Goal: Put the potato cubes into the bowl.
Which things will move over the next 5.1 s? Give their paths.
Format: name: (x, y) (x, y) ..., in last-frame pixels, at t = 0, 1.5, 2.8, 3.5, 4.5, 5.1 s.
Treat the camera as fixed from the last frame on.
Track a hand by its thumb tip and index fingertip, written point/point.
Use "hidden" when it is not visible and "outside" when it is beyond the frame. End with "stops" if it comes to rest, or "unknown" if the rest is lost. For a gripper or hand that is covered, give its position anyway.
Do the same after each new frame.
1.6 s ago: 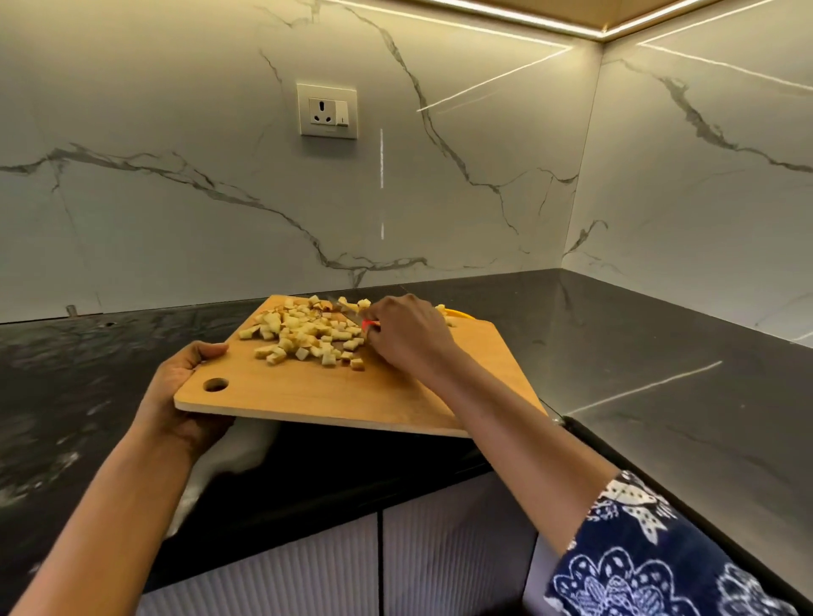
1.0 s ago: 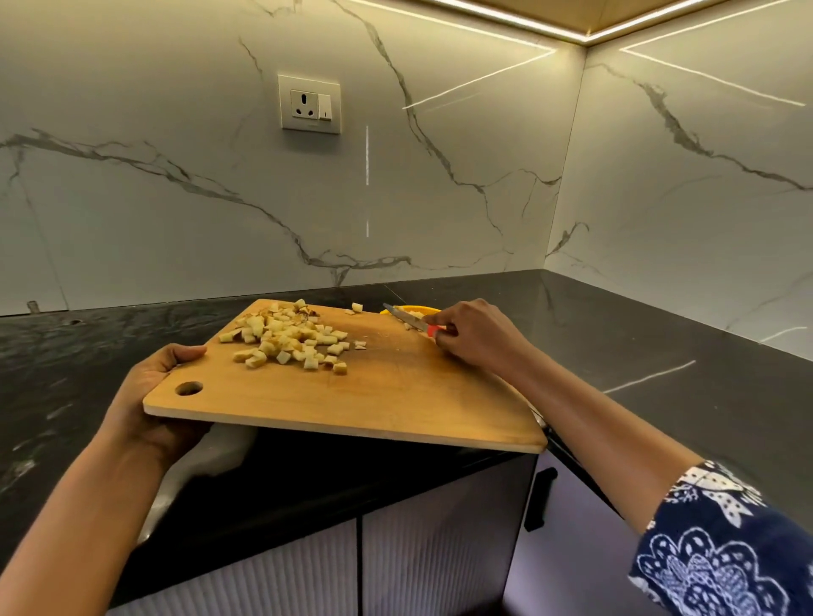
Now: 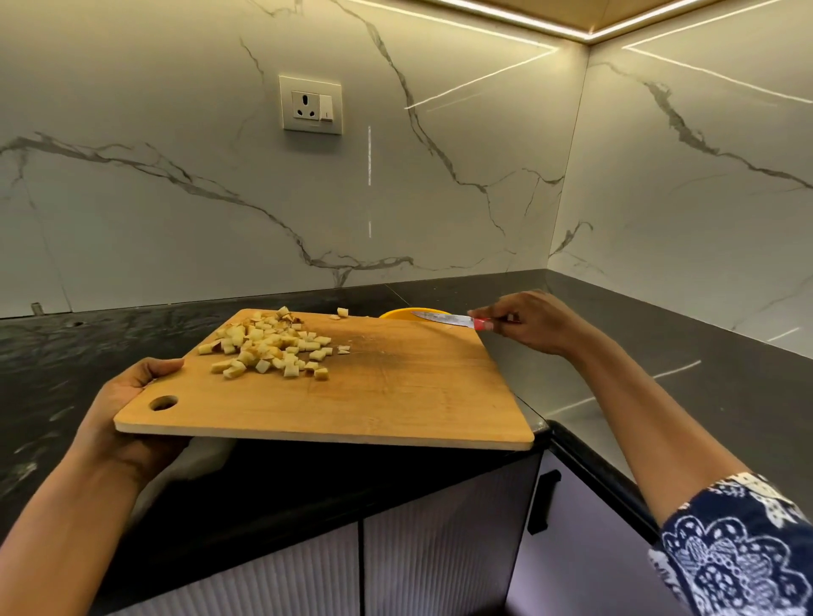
wooden cutting board: (337, 371) (449, 375) (494, 378) (494, 376) (515, 385) (514, 381)
red-handled knife: (473, 323) (455, 326) (461, 321) (495, 310) (463, 324) (464, 306)
pile of potato cubes: (271, 344) (386, 344) (426, 347) (429, 350) (440, 353) (441, 350)
left hand: (189, 363)/(198, 364) (323, 355)/(335, 361) (367, 356)/(375, 357) (368, 359)/(379, 356) (378, 360)/(389, 364) (383, 356)/(390, 358)
right hand: (481, 321)/(469, 306) (474, 329)/(458, 318) (476, 321)/(464, 312) (509, 312)/(496, 305) (477, 322)/(464, 316) (480, 307)/(466, 297)

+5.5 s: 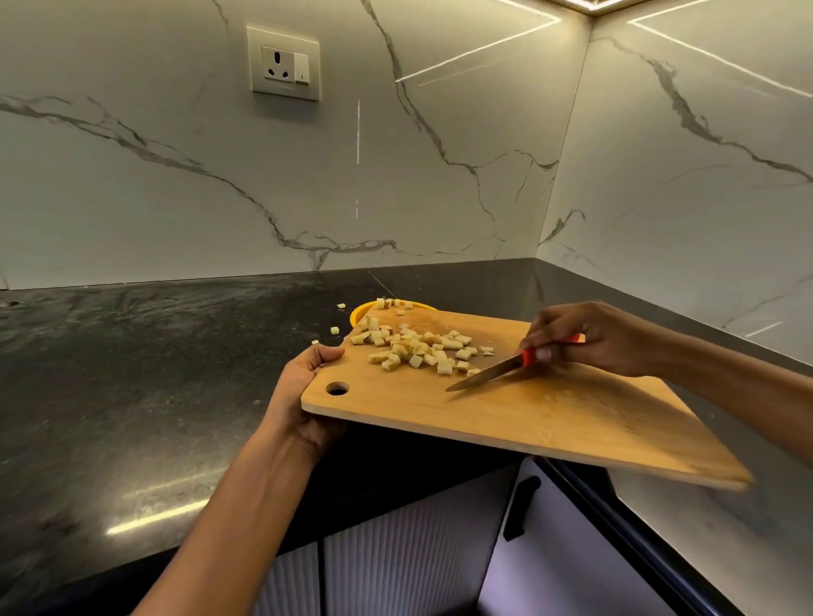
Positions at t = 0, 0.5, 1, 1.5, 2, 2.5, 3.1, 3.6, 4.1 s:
wooden cutting board: (498, 384) (506, 387) (507, 383) (501, 372) (504, 379) (497, 387) (472, 381) (470, 369) (481, 382)
red-handled knife: (521, 361) (449, 331) (449, 315) (445, 302) (445, 301) (436, 298) (446, 296) (498, 323) (437, 286)
pile of potato cubes: (417, 347) (393, 327) (389, 313) (391, 304) (389, 307) (403, 310) stops
left hand: (351, 352)/(365, 361) (357, 354)/(363, 359) (364, 349)/(366, 356) (365, 348)/(367, 350) (366, 352)/(373, 360) (352, 361)/(361, 371) (322, 361)/(325, 365) (324, 350)/(326, 359) (332, 356)/(335, 359)
right hand: (531, 352)/(511, 350) (465, 328)/(450, 323) (462, 315)/(451, 308) (457, 303)/(447, 294) (457, 298)/(447, 291) (449, 296)/(443, 286) (459, 294)/(450, 285) (514, 322)/(498, 321) (449, 284)/(442, 276)

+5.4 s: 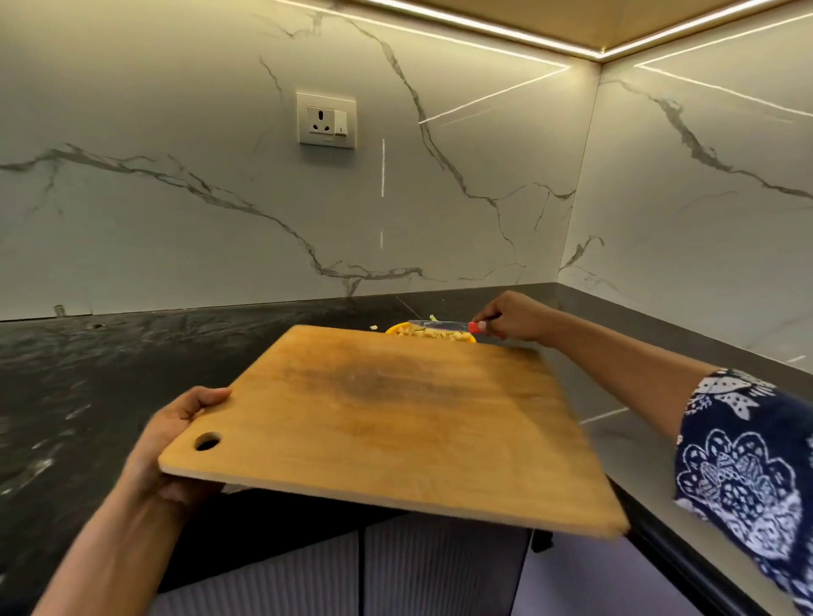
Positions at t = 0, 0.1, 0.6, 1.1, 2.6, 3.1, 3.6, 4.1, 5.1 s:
wooden cutting board: (400, 409) (353, 404) (196, 420) (174, 409) (180, 421) stops
red-handled knife: (467, 326) (466, 327) (452, 344) (468, 378) (247, 414) (235, 413) (155, 421) (139, 383) (139, 383)
yellow plastic bowl: (431, 333) (431, 333) (431, 333) (431, 333) (431, 333) (407, 347) (267, 368) stops
pile of potato cubes: (432, 333) (432, 333) (432, 333) (432, 333) (432, 333) (416, 334) (272, 356) stops
left hand: (241, 400)/(242, 393) (197, 395)/(199, 392) (21, 448)/(47, 436) outside/(18, 428) (172, 399)/(138, 375) (259, 417)/(246, 381) (156, 381)/(166, 363) (202, 352)/(213, 340) (213, 352)/(220, 351)
right hand: (476, 326)/(472, 327) (477, 329)/(470, 333) (455, 349)/(450, 337) (473, 377)/(471, 389) (457, 334)/(476, 311) (444, 345)/(441, 344) (322, 347)/(316, 355) (376, 328)/(356, 334) (450, 336)/(432, 341)

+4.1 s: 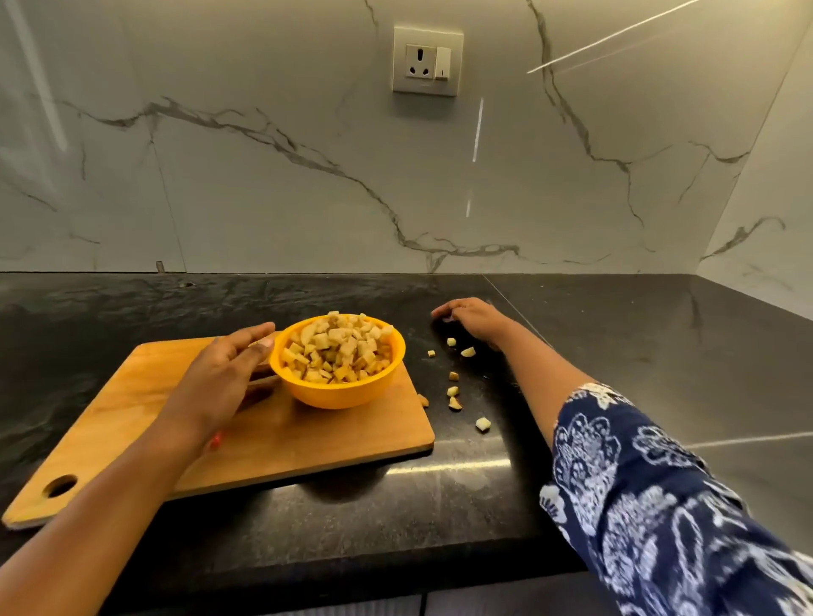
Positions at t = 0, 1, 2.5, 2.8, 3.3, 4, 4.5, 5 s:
small handful of potato cubes: (457, 381) (457, 381) (466, 400) (470, 404) (443, 399) (352, 315) hidden hidden
right hand: (461, 317)/(436, 321) (558, 342)/(533, 345) (446, 406)/(443, 405) (443, 402)/(460, 387) (428, 389)/(449, 401) (347, 277)/(338, 314) (439, 346)/(415, 343) (428, 368)/(430, 368)

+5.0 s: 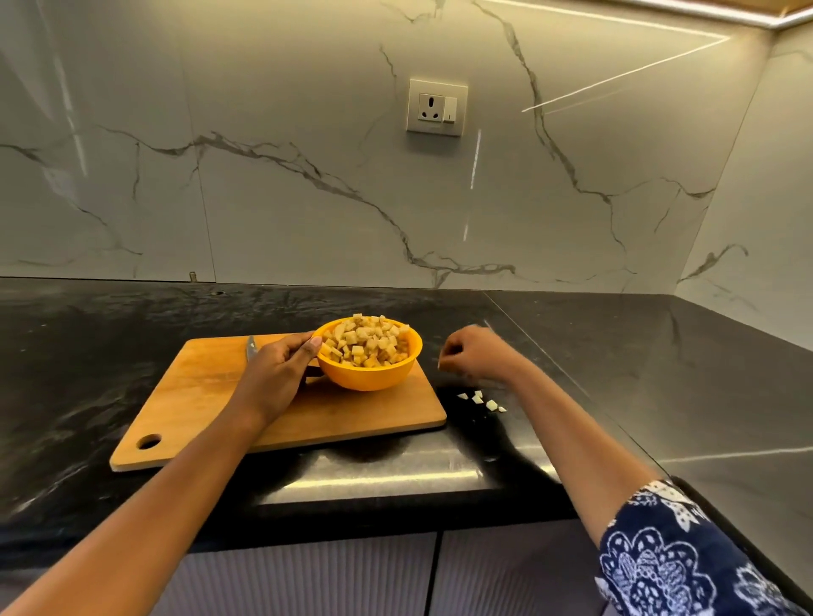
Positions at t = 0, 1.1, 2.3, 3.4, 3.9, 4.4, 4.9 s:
few potato cubes: (484, 401) (494, 411) (502, 403) (489, 417) (397, 328) hidden hidden
left hand: (313, 332)/(316, 325) (313, 333)/(320, 330) (317, 338)/(317, 328) (316, 334)/(316, 324) (316, 336)/(315, 324) (310, 332)/(316, 322) (292, 325)/(305, 319)
right hand: (439, 363)/(440, 364) (493, 412)/(479, 409) (506, 403)/(493, 401) (490, 421)/(483, 420) (391, 321)/(379, 322) (373, 325)/(354, 309) (367, 321)/(339, 320)

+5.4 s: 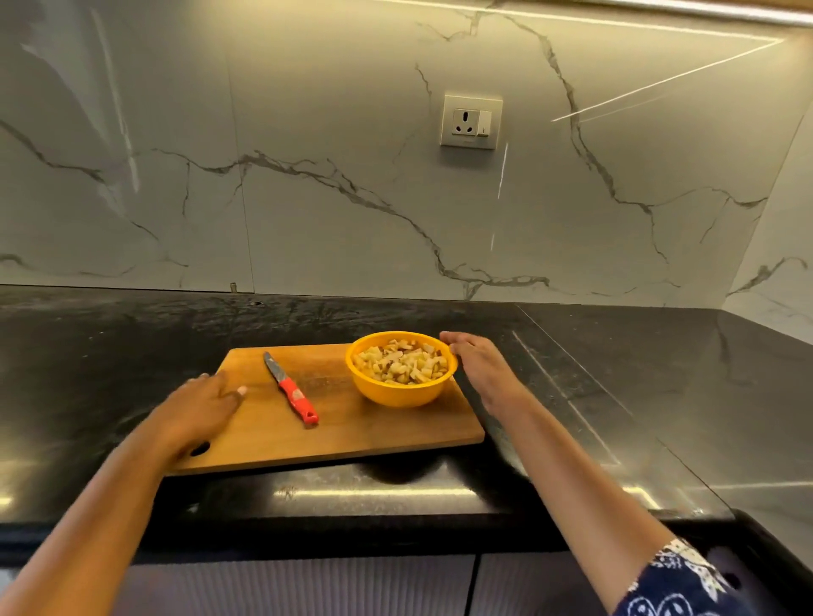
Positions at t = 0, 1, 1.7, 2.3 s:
wooden cutting board: (324, 400) (431, 407) (408, 404) (408, 404)
red-handled knife: (290, 387) (366, 385) (264, 352) (476, 354)
yellow plastic bowl: (401, 371) (481, 379) (418, 377) (418, 377)
pile of potato cubes: (401, 362) (476, 368) (403, 365) (403, 365)
left hand: (239, 387)/(220, 368) (366, 384)/(344, 386) (256, 361)/(259, 370) (427, 353)/(434, 355)
right hand: (453, 342)/(437, 333) (523, 357)/(506, 371) (482, 356)/(468, 367) (466, 319)/(467, 324)

